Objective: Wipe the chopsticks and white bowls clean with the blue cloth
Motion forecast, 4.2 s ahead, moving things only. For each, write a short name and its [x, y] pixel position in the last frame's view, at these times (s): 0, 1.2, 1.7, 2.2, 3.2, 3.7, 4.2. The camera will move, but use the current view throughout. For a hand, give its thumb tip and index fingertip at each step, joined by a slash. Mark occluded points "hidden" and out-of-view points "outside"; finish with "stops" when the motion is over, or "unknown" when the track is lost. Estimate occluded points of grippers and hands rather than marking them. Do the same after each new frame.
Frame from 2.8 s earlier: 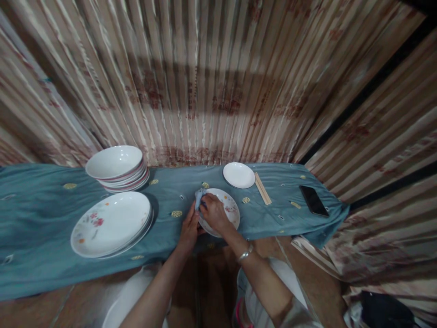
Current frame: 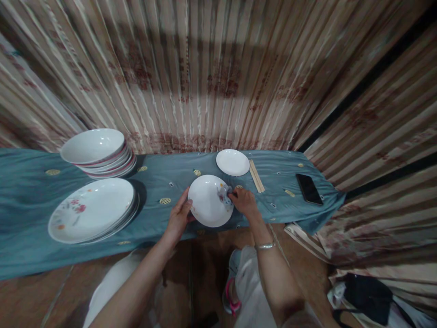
blue cloth: [228, 193] [220, 203] [198, 212] [189, 196] [199, 193] [217, 207] [196, 201]
left hand: [194, 199]/[189, 189] [192, 198]/[190, 188] [184, 194]/[190, 188] [182, 196]/[192, 192] [193, 203]/[189, 191] stops
right hand: [230, 195]/[234, 195] [220, 209]/[220, 211] [199, 213]/[191, 205] [191, 200]/[185, 191] [201, 197]/[195, 189] [220, 211]/[215, 207] [199, 208]/[192, 201]

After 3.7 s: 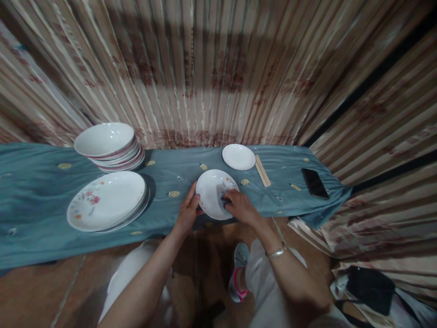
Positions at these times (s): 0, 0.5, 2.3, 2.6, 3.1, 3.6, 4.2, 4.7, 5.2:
blue cloth: [225, 200] [204, 194] [203, 186] [210, 179] [221, 181] [229, 199] [209, 212] [204, 181] [221, 174]
right hand: [228, 204]/[222, 200] [208, 200]/[201, 193] [207, 192]/[201, 182] [213, 195]/[208, 178] [228, 193]/[221, 184] [232, 206]/[227, 205] [210, 215]/[203, 208] [208, 190]/[203, 178] [224, 177]/[222, 169]

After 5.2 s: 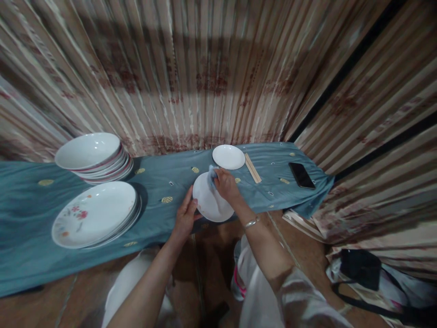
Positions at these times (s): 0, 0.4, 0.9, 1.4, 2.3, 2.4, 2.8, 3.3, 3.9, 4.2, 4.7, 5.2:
small white floral dish: [214, 196] [214, 196] [212, 196] [213, 196] [213, 196] [213, 196] [212, 197] [213, 195] [215, 196] [213, 198] [212, 196] [207, 190]
blue cloth: [212, 176] [229, 187] [230, 197] [225, 220] [198, 194] [203, 189] [220, 193] [202, 212] [193, 183] [203, 176] [225, 188] hidden
right hand: [216, 178]/[213, 171] [232, 189]/[233, 187] [235, 201]/[233, 204] [227, 218]/[219, 215] [201, 196]/[196, 189] [204, 192]/[199, 187] [223, 196]/[220, 195] [205, 211]/[198, 212] [199, 191]/[192, 182] [207, 176]/[203, 173] [231, 185]/[231, 185] unknown

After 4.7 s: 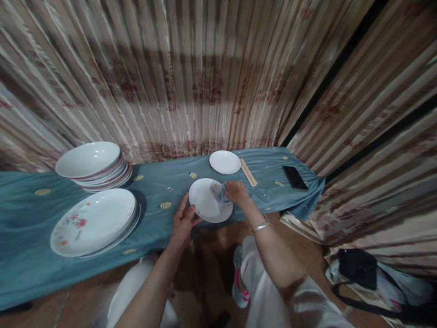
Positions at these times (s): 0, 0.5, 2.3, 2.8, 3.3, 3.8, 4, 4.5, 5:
blue cloth: [223, 192] hidden [192, 202] [198, 181] [215, 196] [195, 202] [192, 190] [203, 177] [215, 188]

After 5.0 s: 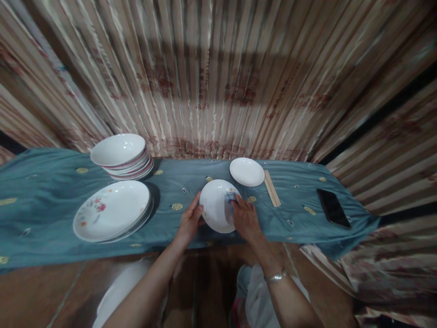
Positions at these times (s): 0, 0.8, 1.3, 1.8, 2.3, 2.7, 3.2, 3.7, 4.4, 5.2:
blue cloth: [231, 199] [207, 208] [215, 183] [232, 196] [225, 210] [217, 202] [231, 206] [217, 221] [240, 213] [233, 184]
right hand: [236, 210]/[230, 203] [213, 220]/[203, 206] [218, 200]/[215, 181] [234, 208]/[230, 197] [231, 222]/[222, 211] [225, 216]/[216, 202] [235, 218]/[230, 207] [223, 227]/[215, 222] [252, 223]/[241, 217] [237, 192]/[233, 182]

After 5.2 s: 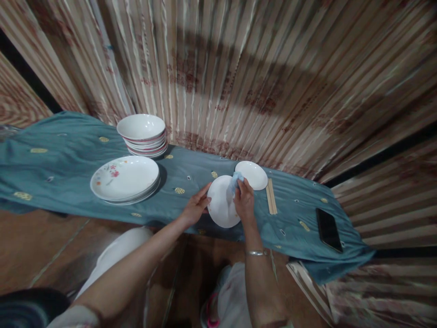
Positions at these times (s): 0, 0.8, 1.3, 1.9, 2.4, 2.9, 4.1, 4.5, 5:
small white floral dish: [226, 201] [225, 200] [226, 200] [226, 201] [220, 201] [221, 200] [215, 191] [213, 191] [210, 192]
blue cloth: [236, 181] [211, 194] [214, 210] [234, 206] [245, 200] [245, 200] [223, 173] [212, 169] [217, 170]
left hand: [212, 198]/[210, 184] [212, 198]/[210, 185] [212, 196]/[211, 185] [211, 196]/[209, 184] [206, 198]/[201, 186] [220, 225]/[229, 221] [209, 185]/[210, 185] [198, 181]/[202, 183] [199, 187]/[204, 187]
right hand: [238, 189]/[236, 180] [214, 203]/[208, 196] [218, 218]/[212, 216] [239, 215]/[233, 212] [248, 207]/[243, 204] [249, 204]/[244, 201] [223, 185]/[223, 173] [208, 181]/[211, 167] [212, 186]/[214, 171]

